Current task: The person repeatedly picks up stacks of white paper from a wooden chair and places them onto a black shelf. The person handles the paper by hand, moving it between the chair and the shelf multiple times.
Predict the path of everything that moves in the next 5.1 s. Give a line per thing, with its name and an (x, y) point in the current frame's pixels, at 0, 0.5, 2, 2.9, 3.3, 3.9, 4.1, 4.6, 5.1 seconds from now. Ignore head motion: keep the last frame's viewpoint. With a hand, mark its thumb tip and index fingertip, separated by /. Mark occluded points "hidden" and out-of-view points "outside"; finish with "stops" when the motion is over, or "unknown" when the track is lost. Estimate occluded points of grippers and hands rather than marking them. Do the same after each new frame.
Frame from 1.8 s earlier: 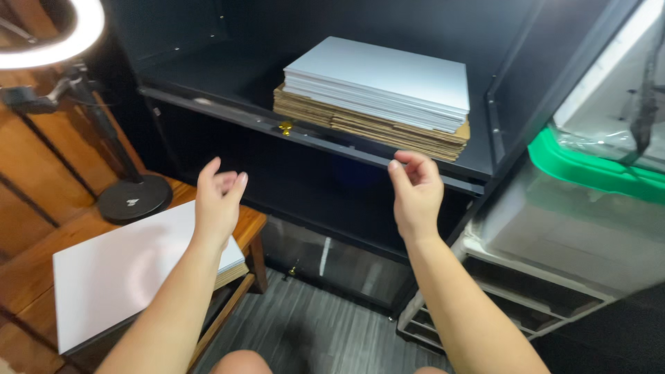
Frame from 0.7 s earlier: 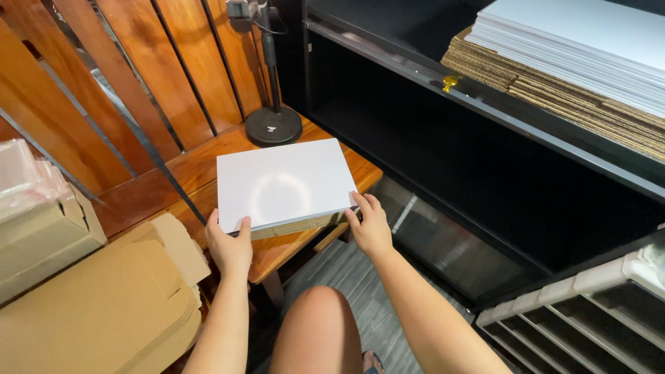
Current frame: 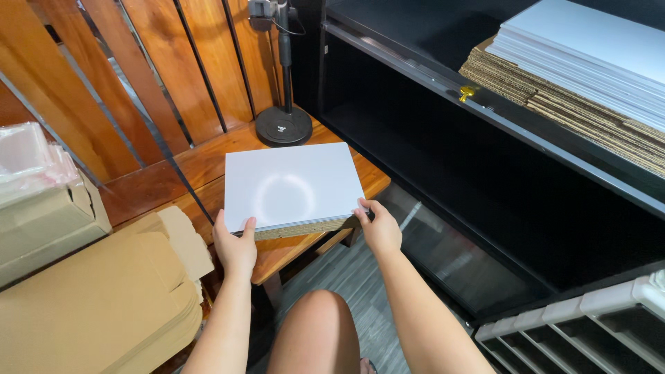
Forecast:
left hand: (253, 219)/(221, 213) (252, 219)/(221, 213) (236, 214)/(219, 200) (242, 209)/(223, 205) (250, 214)/(224, 206) (249, 218)/(220, 205) stops
right hand: (356, 211)/(360, 203) (357, 212)/(361, 205) (274, 228)/(272, 224) (361, 200)/(367, 200) (357, 202)/(366, 193) stops

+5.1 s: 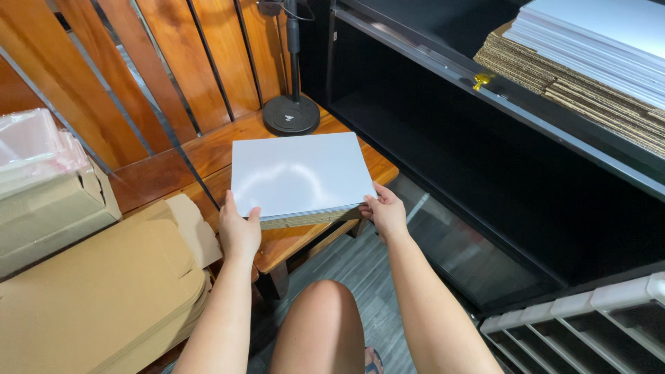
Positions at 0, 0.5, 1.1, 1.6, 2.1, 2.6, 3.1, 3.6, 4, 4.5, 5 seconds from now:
white glossy paper sheet: (300, 173) (300, 174) (301, 175) (301, 171) (308, 156) (399, 88) (613, 5) outside outside (660, 26) (656, 29)
left hand: (256, 211)/(227, 196) (244, 207)/(224, 198) (246, 203)/(232, 194) (242, 202)/(232, 190) (246, 194)/(228, 173) (317, 124)/(289, 82) (503, 17)/outside outside (589, 3)/outside (583, 16)/outside (576, 19)/outside
right hand: (367, 196)/(375, 183) (369, 190)/(373, 187) (371, 186)/(373, 178) (377, 183)/(375, 172) (389, 174)/(388, 162) (535, 134)/(539, 110) outside outside outside outside outside

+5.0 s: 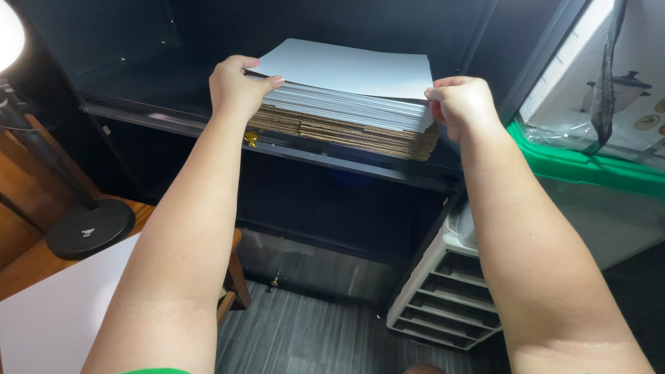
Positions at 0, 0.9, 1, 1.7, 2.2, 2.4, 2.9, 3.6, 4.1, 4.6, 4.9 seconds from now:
white glossy paper sheet: (57, 312) (57, 312) (57, 312) (57, 312) (57, 312) (57, 312) (57, 312) (57, 312) (57, 312) (57, 312) (59, 327)
left hand: (282, 78)/(258, 63) (272, 77)/(254, 65) (265, 78)/(247, 64) (108, 311)/(93, 307) outside outside outside outside outside outside outside
right hand: (426, 91)/(430, 86) (442, 100)/(442, 91) (441, 104)/(445, 95) (298, 227)/(297, 220) (208, 304)/(201, 284) (197, 322)/(187, 291) (200, 321)/(188, 291) (207, 320)/(190, 291) (206, 328)/(190, 290) stops

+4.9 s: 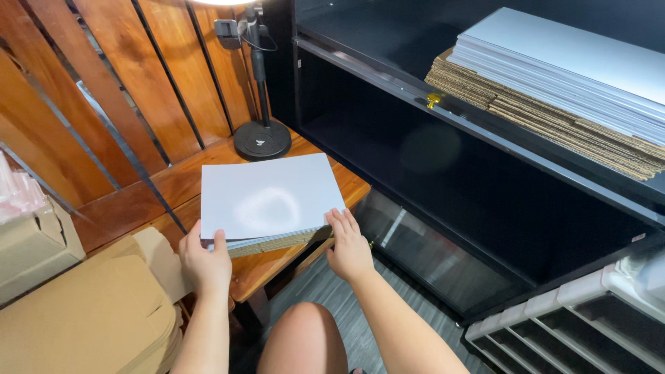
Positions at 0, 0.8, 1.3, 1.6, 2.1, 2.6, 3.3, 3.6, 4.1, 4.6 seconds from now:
white glossy paper sheet: (270, 196) (265, 198) (265, 196) (263, 195) (264, 196) (265, 197) (268, 198) (273, 199) (291, 200) (306, 202)
left hand: (219, 235)/(200, 226) (232, 233)/(196, 223) (211, 234)/(199, 221) (214, 234)/(200, 223) (216, 236)/(193, 227) (219, 237)/(200, 229) (217, 236)/(199, 227) (223, 234)/(207, 227) (237, 233)/(223, 226) (247, 232)/(235, 225)
right hand: (327, 251)/(329, 217) (325, 255)/(328, 218) (260, 257)/(261, 244) (262, 242)/(263, 233) (312, 224)/(310, 222) (342, 208)/(348, 206) (341, 210)/(346, 200) (346, 212)/(351, 202) (363, 219)/(367, 209) (377, 223)/(379, 218)

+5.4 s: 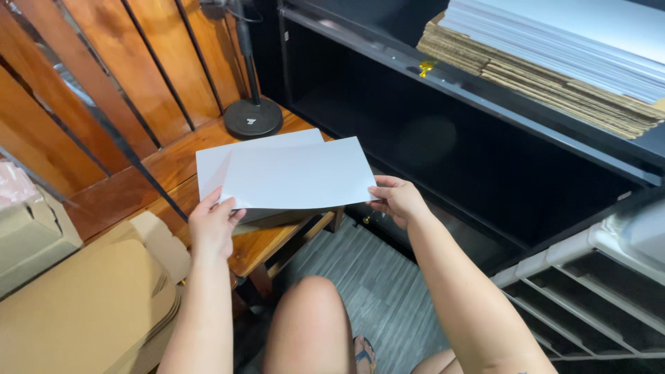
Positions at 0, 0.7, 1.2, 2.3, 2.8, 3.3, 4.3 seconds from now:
white glossy paper sheet: (296, 177) (288, 184) (290, 183) (517, 6) outside (556, 3) (553, 15)
left hand: (233, 200)/(221, 189) (223, 212)/(211, 201) (227, 216)/(216, 200) (416, 17)/outside outside outside outside
right hand: (368, 189)/(370, 179) (355, 198)/(357, 193) (361, 198)/(362, 182) outside outside outside outside

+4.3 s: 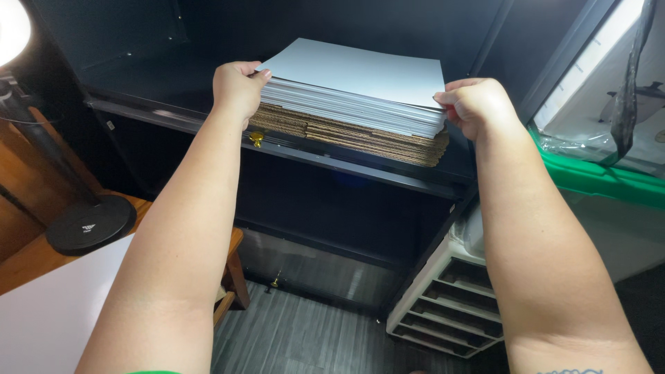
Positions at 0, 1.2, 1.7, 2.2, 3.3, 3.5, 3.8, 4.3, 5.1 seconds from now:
white glossy paper sheet: (359, 71) (360, 71) (357, 71) (334, 68) stops
left hand: (269, 72)/(261, 63) (266, 72)/(262, 67) (255, 70)/(256, 65) (218, 161)/(213, 147) outside outside outside outside outside
right hand: (435, 97)/(442, 89) (437, 113)/(440, 107) (439, 112)/(442, 105) (414, 109)/(416, 100) (190, 325)/(184, 295) (187, 329)/(177, 293) (194, 333)/(180, 294) (195, 338)/(178, 296) (192, 339)/(178, 297)

